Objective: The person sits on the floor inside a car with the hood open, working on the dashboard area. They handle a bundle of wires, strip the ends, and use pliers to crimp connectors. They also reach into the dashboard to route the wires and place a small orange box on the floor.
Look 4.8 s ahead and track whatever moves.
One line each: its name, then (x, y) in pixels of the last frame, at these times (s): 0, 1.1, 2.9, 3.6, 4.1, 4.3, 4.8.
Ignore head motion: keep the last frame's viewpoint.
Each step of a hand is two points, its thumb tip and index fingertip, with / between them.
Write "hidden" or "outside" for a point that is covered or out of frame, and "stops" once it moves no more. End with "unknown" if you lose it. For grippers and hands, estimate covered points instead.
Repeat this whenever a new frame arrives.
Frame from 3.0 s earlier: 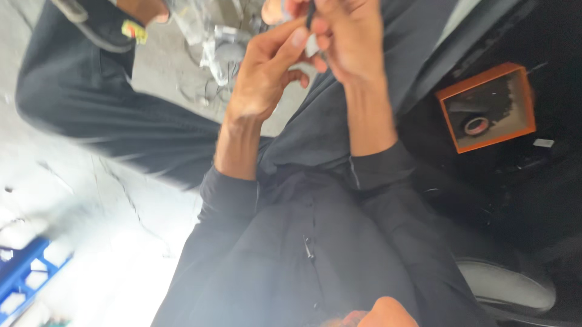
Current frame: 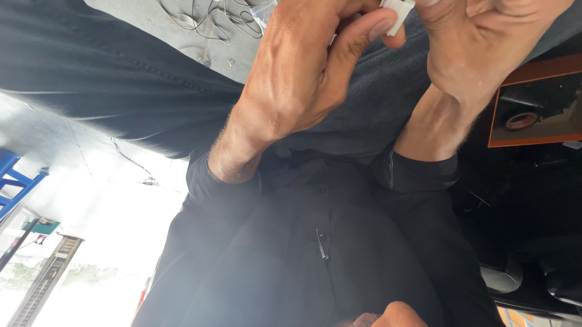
black cable with white connector: (397, 13) hidden hidden hidden outside outside outside
left hand: (387, 21)/(379, 14) (326, 28)/outside outside/(365, 5) outside outside outside outside

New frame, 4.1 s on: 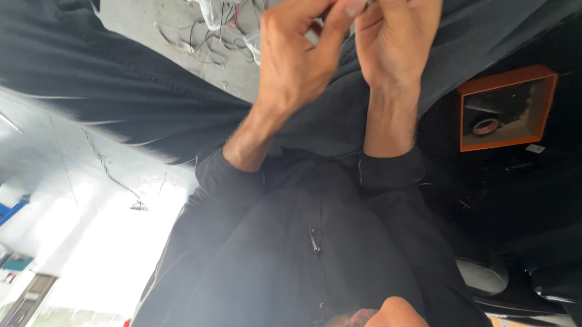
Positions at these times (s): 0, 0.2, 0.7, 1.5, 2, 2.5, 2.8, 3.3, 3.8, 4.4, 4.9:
black cable with white connector: (366, 5) outside outside outside outside outside outside outside outside outside outside
left hand: outside/(353, 2) outside outside outside outside outside outside outside outside (310, 1)/outside (302, 19)/outside

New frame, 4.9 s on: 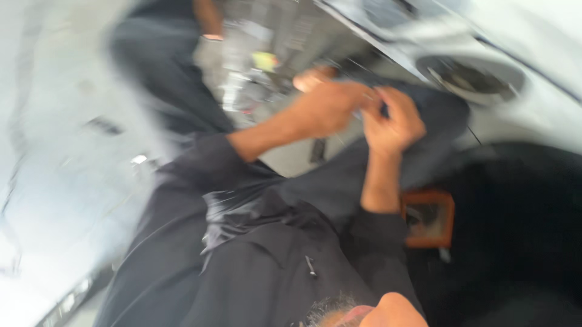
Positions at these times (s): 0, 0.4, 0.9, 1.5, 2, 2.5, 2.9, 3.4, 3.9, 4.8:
black cable with white connector: (382, 88) (368, 90) (395, 84) (395, 87) (396, 101) (404, 98) (402, 97) (399, 92) stops
left hand: (352, 111)/(370, 105) (351, 118)/(364, 111) (357, 109)/(355, 104) (365, 119)/(378, 97) (383, 104)/(375, 94) (390, 110)/(397, 117) (394, 104)/(399, 111) (395, 90)/(396, 101) (383, 106)/(379, 97) (377, 112)/(379, 97)
right hand: (376, 93)/(382, 89) (358, 97)/(365, 89) (371, 91)/(374, 87) (385, 101)/(377, 90) (388, 109)/(375, 103) (402, 117)/(378, 135) (394, 117)/(377, 135) (384, 112)/(365, 126) (414, 98)/(399, 85) (410, 92)/(407, 82)

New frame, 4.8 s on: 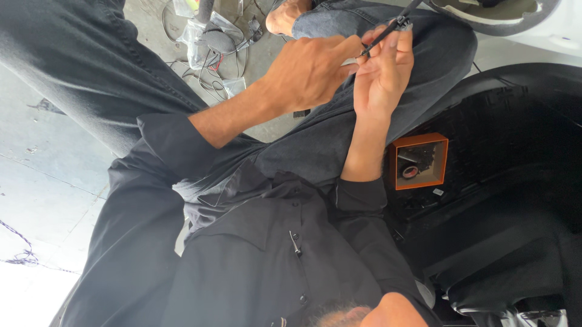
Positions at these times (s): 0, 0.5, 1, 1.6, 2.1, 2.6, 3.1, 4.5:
black cable with white connector: (377, 40) (375, 44) (375, 59) (379, 40) (383, 44) (380, 39) (378, 29) (367, 39)
left hand: (352, 70)/(354, 50) (354, 71)/(355, 50) (362, 80)/(363, 68) (362, 58)/(354, 54) (364, 58)/(352, 52) (358, 42)/(368, 30) (362, 32)/(359, 41) (359, 43)/(359, 49)
right hand: (393, 40)/(389, 25) (391, 45)/(377, 40) (393, 50)/(376, 57) (412, 32)/(403, 10) (417, 28)/(392, 33) (415, 32)/(382, 44) (392, 43)/(365, 36) (384, 39)/(368, 44)

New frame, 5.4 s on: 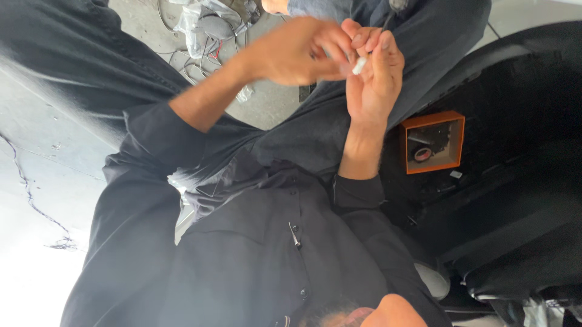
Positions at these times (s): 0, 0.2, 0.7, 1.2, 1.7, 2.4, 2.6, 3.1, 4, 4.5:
black cable with white connector: (364, 58) (364, 59) (362, 49) (373, 14) (378, 11) (361, 46) (365, 39) (362, 13) outside outside
left hand: (345, 66)/(347, 58) (356, 12)/(364, 22) (374, 16)/(383, 37) (368, 31)/(371, 39) (367, 39)/(368, 38) (382, 12)/(384, 25) (381, 12)/(382, 24) (360, 31)/(360, 29) outside/(325, 2) outside
right hand: (384, 41)/(366, 54) (385, 44)/(362, 61) (378, 49)/(356, 35) (396, 32)/(382, 18) (381, 26)/(360, 28) (376, 40)/(353, 38) (376, 40)/(355, 29) (384, 34)/(365, 26) (384, 15)/outside (467, 233)/(492, 222)

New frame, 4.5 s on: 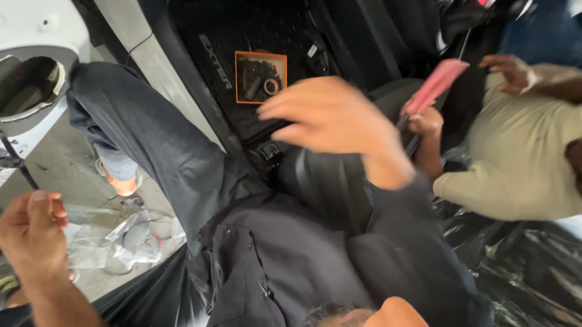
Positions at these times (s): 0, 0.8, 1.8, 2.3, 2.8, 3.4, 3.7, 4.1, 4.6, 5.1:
black cable with white connector: (25, 174) (16, 119) outside (4, 132) (10, 137) (11, 135) (14, 134) (15, 135) (25, 135) (27, 133)
pink-handled pliers: (426, 96) (444, 88) (64, 154) (43, 162) (39, 167) (35, 165) (39, 162) (50, 156) (57, 155) (47, 159)
left hand: (40, 195)/(58, 199) (32, 152)/(57, 151) (12, 168)/(23, 165) (22, 166)/(38, 161) (24, 168)/(40, 161) (23, 165)/(38, 162) (28, 164)/(33, 161) (50, 165)/(27, 165) (41, 161)/(35, 160) (40, 160)/(35, 158)
right hand: (286, 136)/(277, 113) (378, 41)/(370, 8) (116, 156)/(108, 148) (104, 161)/(88, 151) (96, 162)/(80, 151) (90, 163)/(76, 152) (92, 160)/(77, 150) (100, 156)/(87, 148) (103, 156)/(95, 148) (96, 162)/(80, 144)

